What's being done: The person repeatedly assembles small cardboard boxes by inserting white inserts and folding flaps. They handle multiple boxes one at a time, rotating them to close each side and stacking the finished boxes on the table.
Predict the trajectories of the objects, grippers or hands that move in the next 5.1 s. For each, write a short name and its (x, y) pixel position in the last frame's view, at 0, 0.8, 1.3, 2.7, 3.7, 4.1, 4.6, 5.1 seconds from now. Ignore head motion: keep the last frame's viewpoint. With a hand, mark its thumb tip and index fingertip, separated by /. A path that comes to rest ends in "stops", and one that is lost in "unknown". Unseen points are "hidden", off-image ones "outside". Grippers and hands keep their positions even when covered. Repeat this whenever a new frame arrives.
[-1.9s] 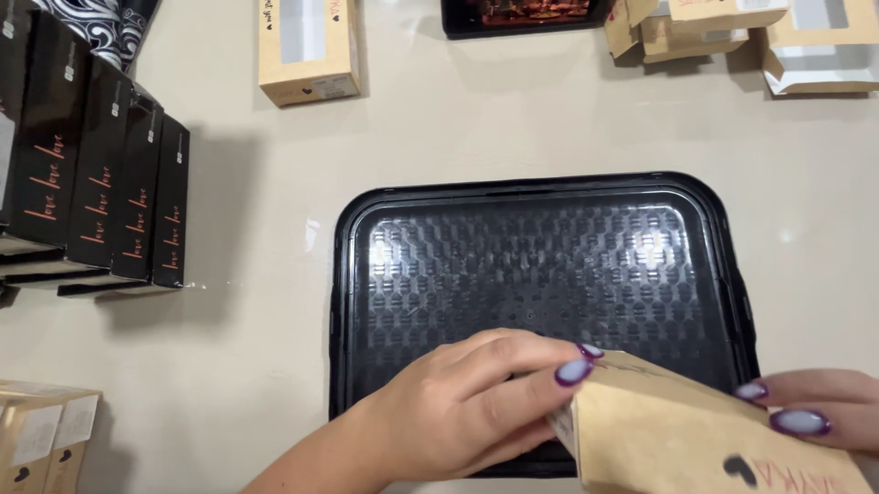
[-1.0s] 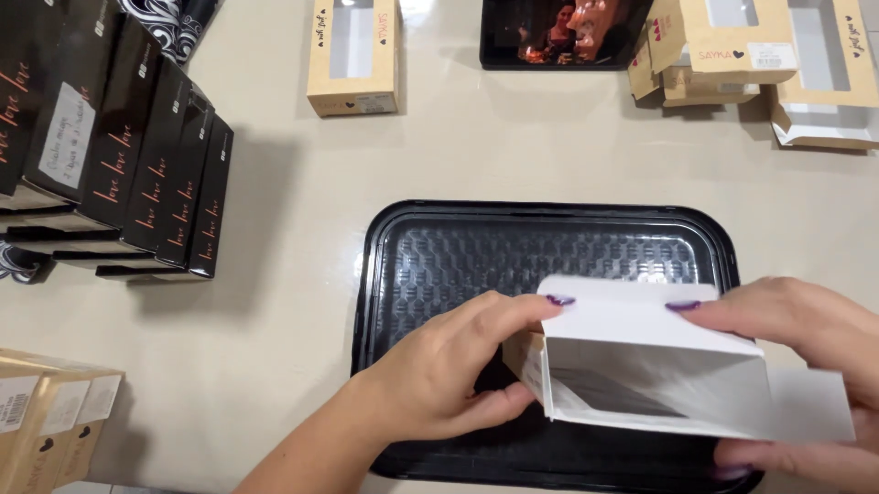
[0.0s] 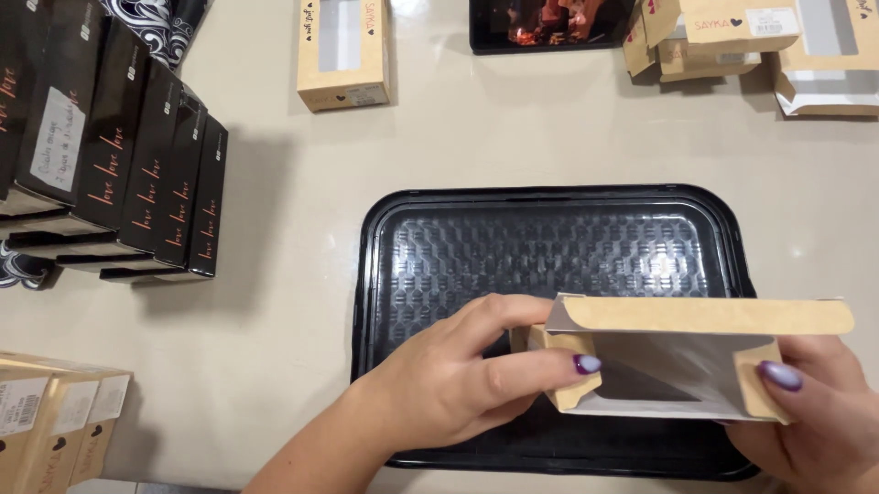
kraft SAYKA window box: (673, 360) (686, 373) (691, 373) (677, 372) (672, 374) stops
left hand: (543, 370)/(578, 368) (580, 404)/(604, 432) (589, 405)/(602, 412) (575, 406)/(586, 400) (582, 410)/(584, 400) (582, 412)/(586, 403) (587, 402)/(590, 375) (583, 423)/(580, 322)
right hand: (735, 398)/(736, 385) (733, 385)/(713, 321) (803, 366)/(755, 326) (789, 414)/(752, 314) (776, 397)/(716, 329) (775, 423)/(771, 313) (765, 427)/(776, 328) (756, 425)/(779, 346)

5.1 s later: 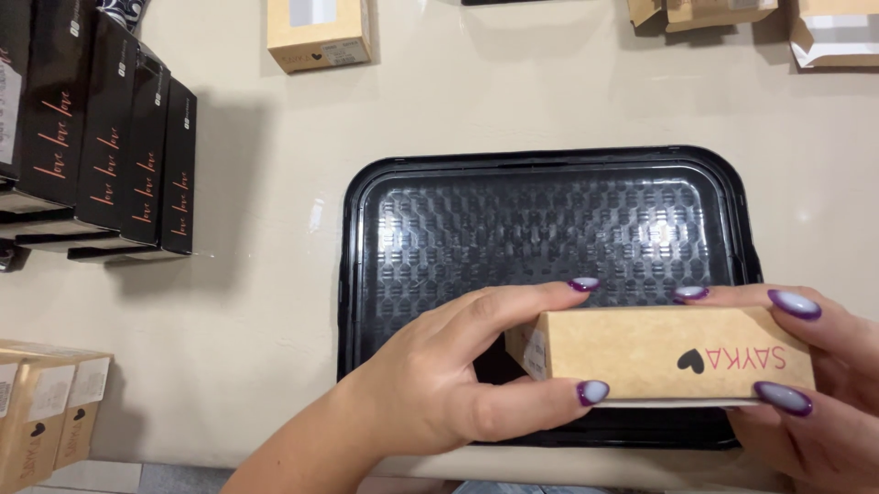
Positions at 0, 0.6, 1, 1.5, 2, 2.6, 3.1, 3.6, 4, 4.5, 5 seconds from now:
kraft SAYKA window box: (666, 354) (529, 243) (539, 231) (336, 21) outside stops
kraft SAYKA window box: hidden hidden hidden hidden hidden outside outside (726, 42) (523, 253) (535, 252) (559, 280)
left hand: (574, 405)/(572, 298) (465, 241)/(373, 139) (494, 285)/(484, 243) (531, 408)/(568, 394) (513, 375)/(541, 374) (538, 361)/(549, 361) (531, 335)/(542, 337) (525, 307)/(555, 289) (534, 292)/(589, 274) (537, 322)/(581, 314) (595, 358)/(607, 369)
right hand: (758, 400)/(787, 318) (629, 337)/(598, 292) (634, 304)/(593, 275) (399, 35)/(419, 54) (357, 32)/(378, 33) (723, 28)/outside unknown

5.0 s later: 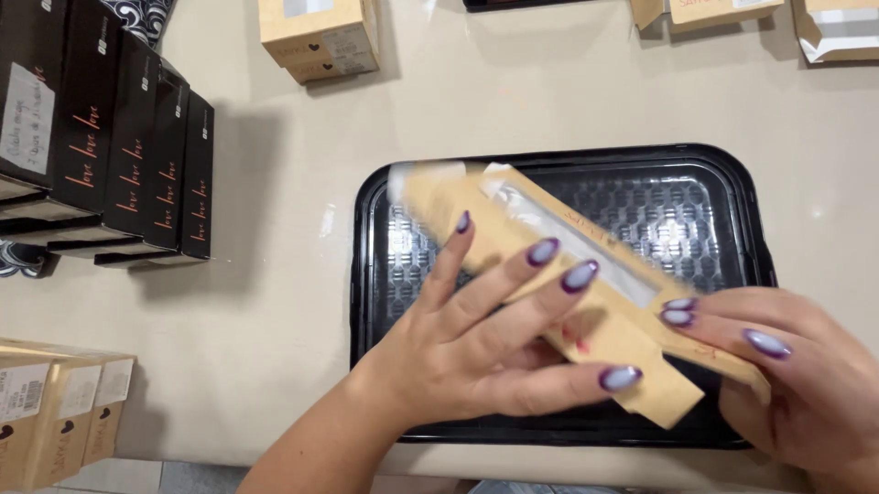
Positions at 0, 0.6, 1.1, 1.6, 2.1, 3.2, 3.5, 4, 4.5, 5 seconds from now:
kraft SAYKA window box: (570, 281) (639, 307) (653, 339) (632, 276) (626, 297) (622, 312) (612, 312) (617, 315) (612, 311) (636, 333)
left hand: (608, 359)/(619, 368) (636, 411)/(649, 393) (548, 403)/(572, 357) (524, 358)/(527, 340) (563, 350)/(598, 419) (579, 393)/(581, 407) (569, 392)/(570, 403) (560, 406)/(559, 429) (608, 430)/(602, 457) outside/(577, 418)
right hand: (723, 379)/(709, 335) (761, 431)/(742, 412) (817, 260)/(802, 283) (710, 355)/(755, 282) (721, 383)/(731, 290) (824, 441)/(770, 336) (782, 418)/(751, 408) (742, 421)/(735, 396) (719, 417)/(706, 398) (744, 460)/(781, 319)

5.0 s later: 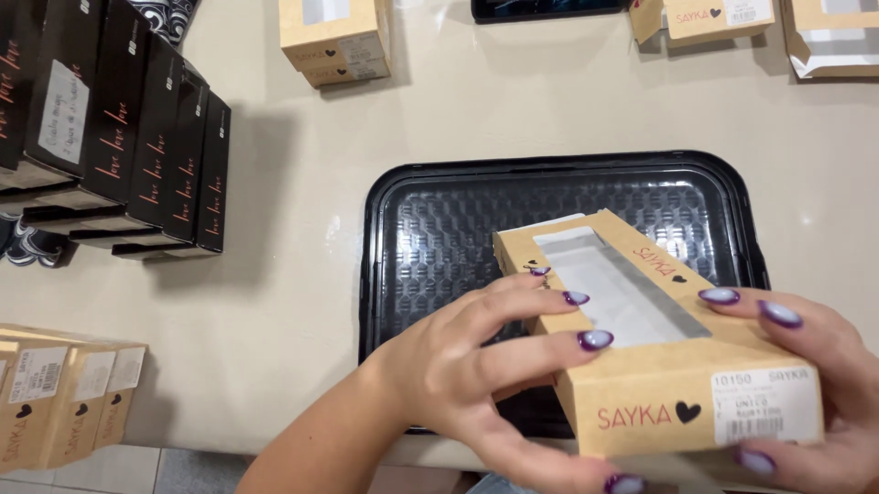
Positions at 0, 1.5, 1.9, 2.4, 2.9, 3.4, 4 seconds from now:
kraft SAYKA window box: (639, 322) (639, 320) (640, 320) (645, 319) (637, 287) (649, 218) (686, 342)
left hand: (614, 479)/(585, 391) (607, 449)/(574, 355) (607, 445)/(575, 352) (618, 440)/(598, 392) (583, 393)/(615, 391) (529, 287)/(559, 240) (580, 352)/(593, 330)
right hand: (741, 448)/(776, 312) (752, 420)/(780, 294) (770, 425)/(796, 297) (782, 429)/(813, 310) (795, 290)/(769, 224) (694, 274)/(717, 179) (776, 325)/(718, 279)

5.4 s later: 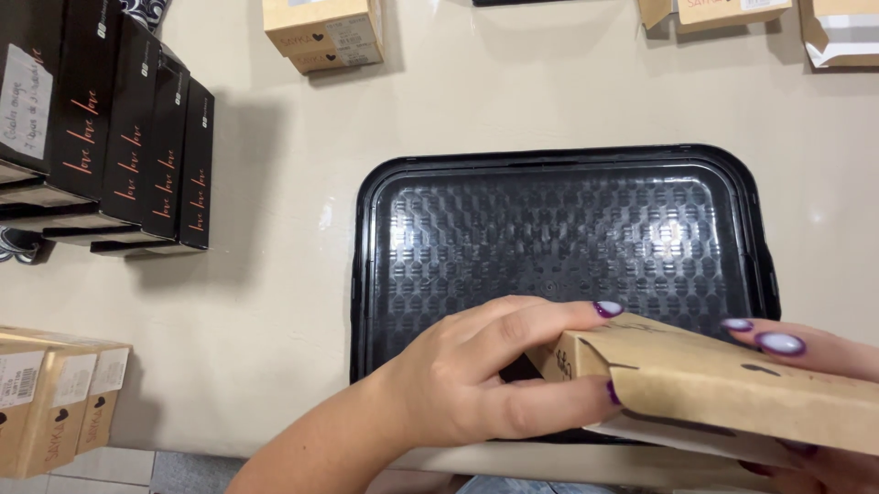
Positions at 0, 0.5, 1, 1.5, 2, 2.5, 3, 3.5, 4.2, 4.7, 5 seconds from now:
kraft SAYKA window box: (700, 384) (702, 391) (701, 396) (707, 389) (705, 386) (699, 383) (698, 385) (601, 258) (543, 240) (431, 38) outside
left hand: (600, 389)/(611, 385) (570, 364)/(610, 408) (601, 412)/(611, 449) (606, 420)/(597, 389) (616, 422)/(603, 406) (607, 405)/(599, 404) (604, 412)/(589, 319) (515, 330)/(478, 277) (485, 244)/(401, 148) (536, 424)/(555, 411) (521, 386)/(532, 391)
right hand: (833, 335)/(811, 305) (835, 399)/(778, 353) (838, 390)/(766, 353) (736, 314)/(707, 348) (855, 440)/(826, 352) (833, 428)/(814, 352) (807, 427)/(755, 344) (660, 347)/(703, 280) (643, 323)/(629, 250) (500, 131)/(496, 83) outside

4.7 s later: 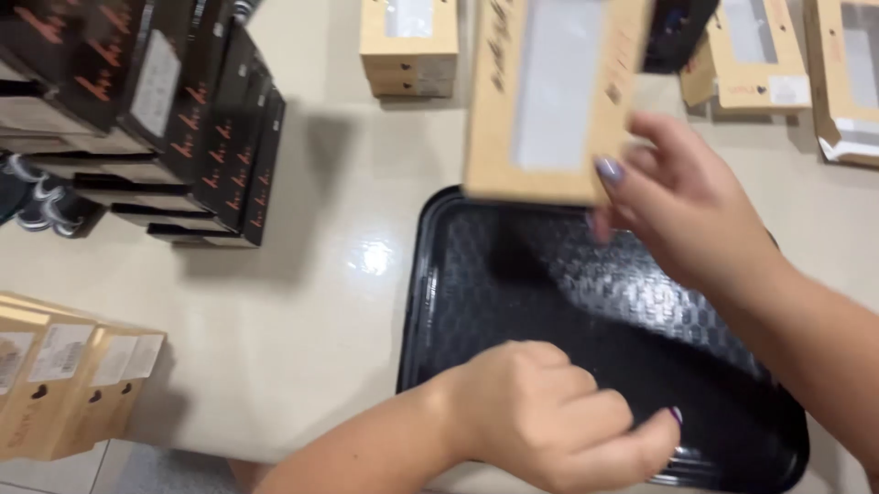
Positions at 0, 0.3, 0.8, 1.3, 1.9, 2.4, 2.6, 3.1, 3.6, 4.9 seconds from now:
kraft SAYKA window box: (556, 82) outside outside stops
kraft SAYKA window box: (749, 48) (749, 48) (749, 48) (757, 24) (827, 32) (774, 162) (747, 292) (698, 311) (746, 328) (782, 380)
left hand: (650, 430)/(666, 419) (620, 398)/(632, 402) (624, 392)/(642, 400) (636, 383)/(645, 391) (644, 388)/(648, 399) (662, 354)/(679, 342) (647, 346)/(697, 333) (685, 399)/(724, 378) (715, 441)/(754, 438) (655, 387)/(715, 434)
right hand: (604, 169)/(595, 129) outside (531, 73)/(547, 51) (737, 113)/(750, 44) (859, 37)/(855, 41) outside (809, 397)/(781, 400) (744, 453)/(732, 462) outside (815, 445)/outside

